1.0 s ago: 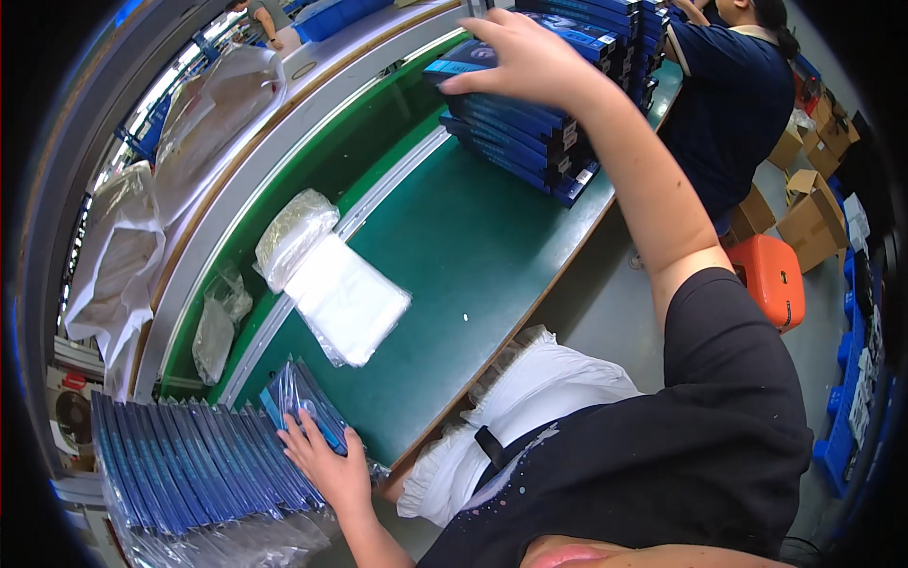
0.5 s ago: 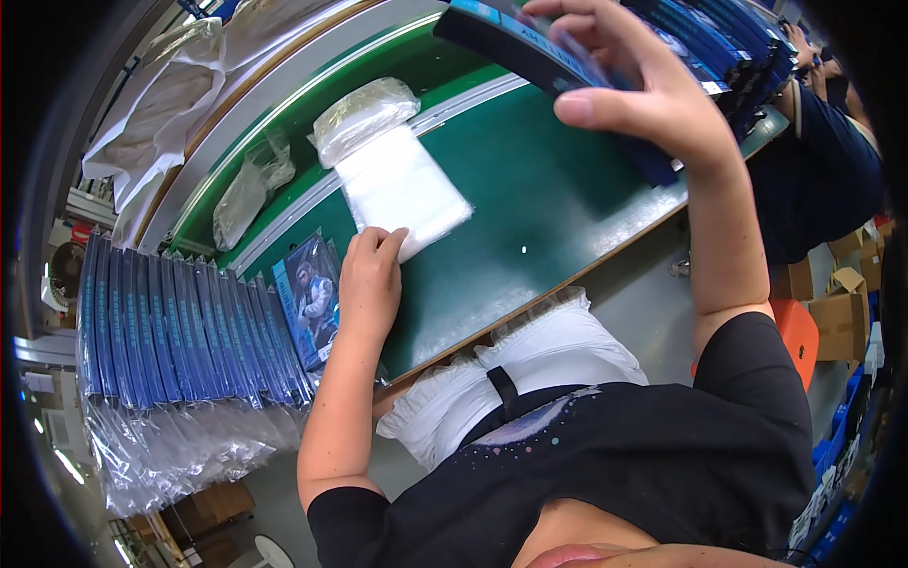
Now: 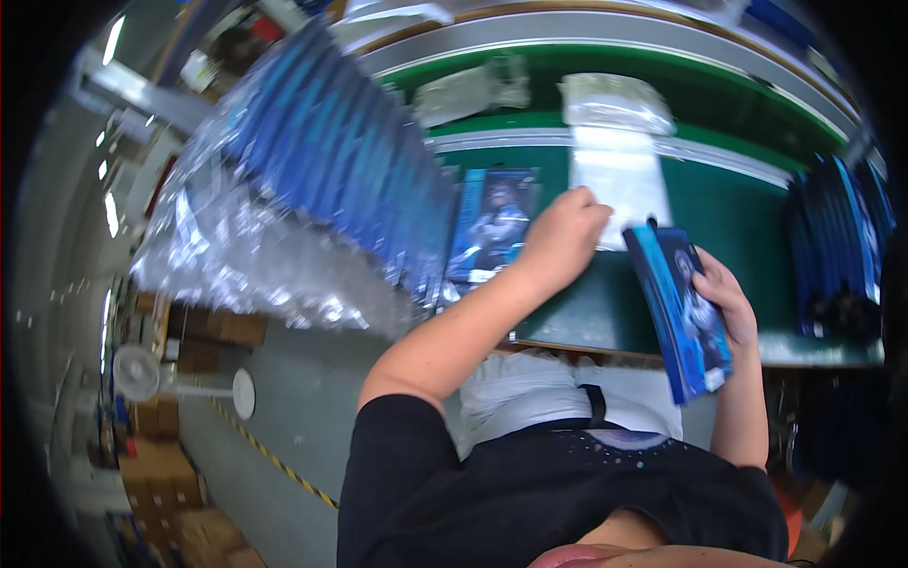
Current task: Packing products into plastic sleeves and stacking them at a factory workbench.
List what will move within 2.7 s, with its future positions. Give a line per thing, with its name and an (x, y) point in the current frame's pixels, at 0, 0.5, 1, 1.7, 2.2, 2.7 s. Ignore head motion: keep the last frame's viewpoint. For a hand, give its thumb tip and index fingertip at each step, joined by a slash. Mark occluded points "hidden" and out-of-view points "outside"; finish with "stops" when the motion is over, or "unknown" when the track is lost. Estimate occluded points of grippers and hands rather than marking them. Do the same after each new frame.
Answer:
blue product box: (681, 310) (659, 292) (655, 284) (635, 281) (640, 285) (675, 186)
clear plastic sleeve: (619, 187) (623, 177) (619, 179) (614, 175) (632, 193) (660, 193)
left hand: (604, 222)/(609, 212) (603, 208)/(601, 203) (611, 204)/(609, 199) (574, 217)/(582, 210) (595, 233)/(597, 216) (646, 257)/(662, 253)
right hand: (699, 270)/(669, 247) (664, 253)/(642, 231) (660, 246)/(632, 228) (649, 253)/(649, 219) (657, 268)/(668, 279) (683, 284)/(720, 205)

